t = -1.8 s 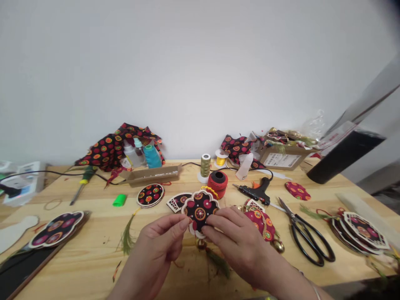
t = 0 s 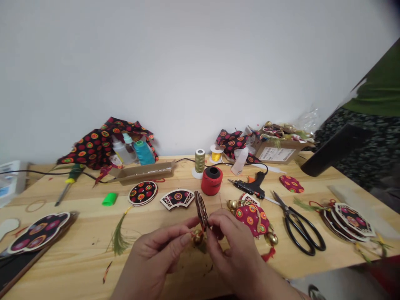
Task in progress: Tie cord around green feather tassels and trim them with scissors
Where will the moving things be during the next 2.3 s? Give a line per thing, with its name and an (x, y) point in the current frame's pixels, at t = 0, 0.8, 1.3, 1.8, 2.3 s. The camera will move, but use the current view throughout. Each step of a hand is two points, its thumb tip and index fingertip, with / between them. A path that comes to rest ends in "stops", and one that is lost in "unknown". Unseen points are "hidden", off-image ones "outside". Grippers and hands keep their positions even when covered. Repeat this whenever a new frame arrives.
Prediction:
flower-shaped wooden ornament with black patterned fabric: (201, 211) (247, 206) (259, 197) (262, 194) (262, 194)
left hand: (192, 233)/(193, 229) (190, 227)/(191, 223) (190, 224)/(191, 221) (186, 223)/(188, 223) (192, 231)/(193, 235)
right hand: (214, 230)/(207, 229) (247, 228)/(246, 212) (266, 214)/(260, 200) (232, 222)/(226, 207) (193, 233)/(190, 229)

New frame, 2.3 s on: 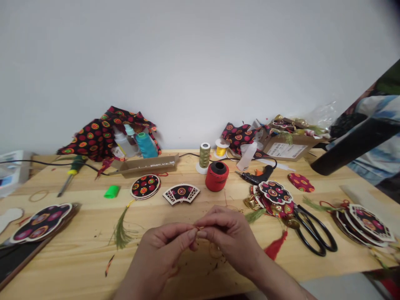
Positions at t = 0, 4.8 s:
flower-shaped wooden ornament with black patterned fabric: (275, 193) outside
red fabric sachet with gold bells: (278, 208) outside
right hand: (198, 232)/(195, 227) outside

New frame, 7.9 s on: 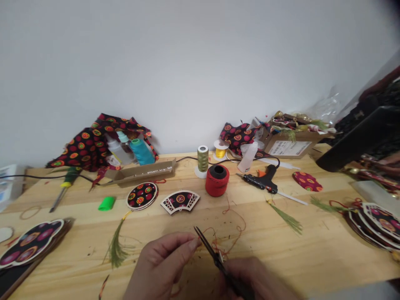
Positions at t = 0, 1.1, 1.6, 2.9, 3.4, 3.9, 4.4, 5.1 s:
black scissors: (225, 270) (228, 270) hidden (292, 239) stops
thin red cord: (201, 238) hidden (182, 228) (204, 229) (202, 231) (203, 233) (201, 237) (194, 245)

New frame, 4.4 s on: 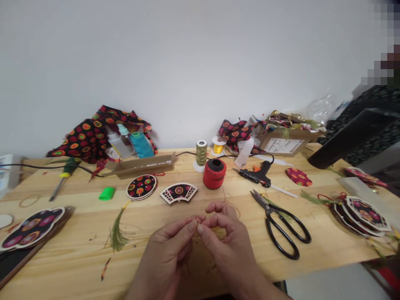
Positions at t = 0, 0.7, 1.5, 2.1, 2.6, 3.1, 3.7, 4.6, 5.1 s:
thin red cord: (199, 221) (192, 230) (175, 219) (206, 217) (209, 230) (211, 217) (208, 211) (217, 214) (232, 197)
small metal piece: hidden (216, 241) (304, 230) hidden hidden hidden hidden hidden hidden
left hand: (201, 222)/(201, 216) (186, 213)/(190, 213) (158, 202)/(153, 211) (206, 218)/(205, 238) (215, 224)/(213, 249) (213, 221)/(219, 236) (209, 220)/(210, 234) (208, 222)/(216, 225) (201, 213)/(206, 204)
right hand: (202, 226)/(200, 232) (220, 242)/(217, 246) (306, 232)/(300, 230) (213, 238)/(211, 223) (208, 227)/(213, 232) (216, 213)/(223, 223) (222, 200)/(211, 207) (223, 203)/(227, 211) (241, 178)/(245, 185)

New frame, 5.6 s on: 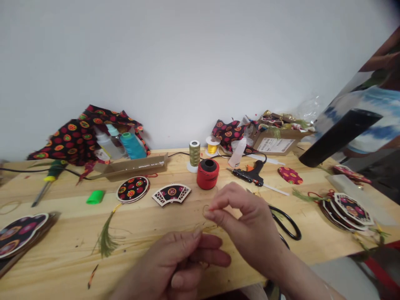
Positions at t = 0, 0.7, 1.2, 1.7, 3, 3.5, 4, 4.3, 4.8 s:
black scissors: (281, 223) (281, 223) (281, 223) (281, 223) (281, 223) (281, 223) (268, 216) (246, 238) (212, 265)
thin red cord: (203, 225) (194, 224) (193, 219) (195, 217) hidden hidden (183, 231) (185, 228) (185, 240)
left hand: (206, 231)/(215, 242) (200, 225)/(201, 232) (199, 222)/(200, 224) (197, 223)/(197, 228) unknown
right hand: (209, 211)/(211, 219) (193, 297)/(200, 297) outside (201, 285)/outside (233, 162)/(228, 166) unknown

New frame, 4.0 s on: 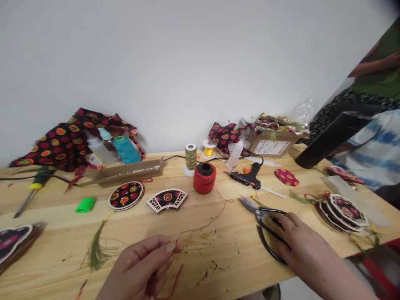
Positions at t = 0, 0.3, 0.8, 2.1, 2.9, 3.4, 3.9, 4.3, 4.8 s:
black scissors: (267, 222) (246, 251) (211, 282) (226, 279) (257, 232) (252, 227) stops
thin red cord: (179, 240) (181, 237) (181, 250) (178, 245) (178, 240) (196, 237) (189, 231) (190, 232) (190, 229)
left hand: (178, 242)/(181, 251) (180, 240)/(182, 251) (184, 245)/(184, 267) (177, 240)/(179, 249) (179, 226)/(180, 233) (189, 222)/(192, 231) (191, 226)/(195, 235) (190, 225)/(196, 240) (192, 227)/(195, 232)
right hand: (282, 237)/(271, 217) (251, 288)/(242, 262) outside outside (256, 238)/(264, 244) (209, 236)/(207, 240) (190, 242)/(187, 252) (200, 232)/(198, 246) (195, 239)/(191, 243)

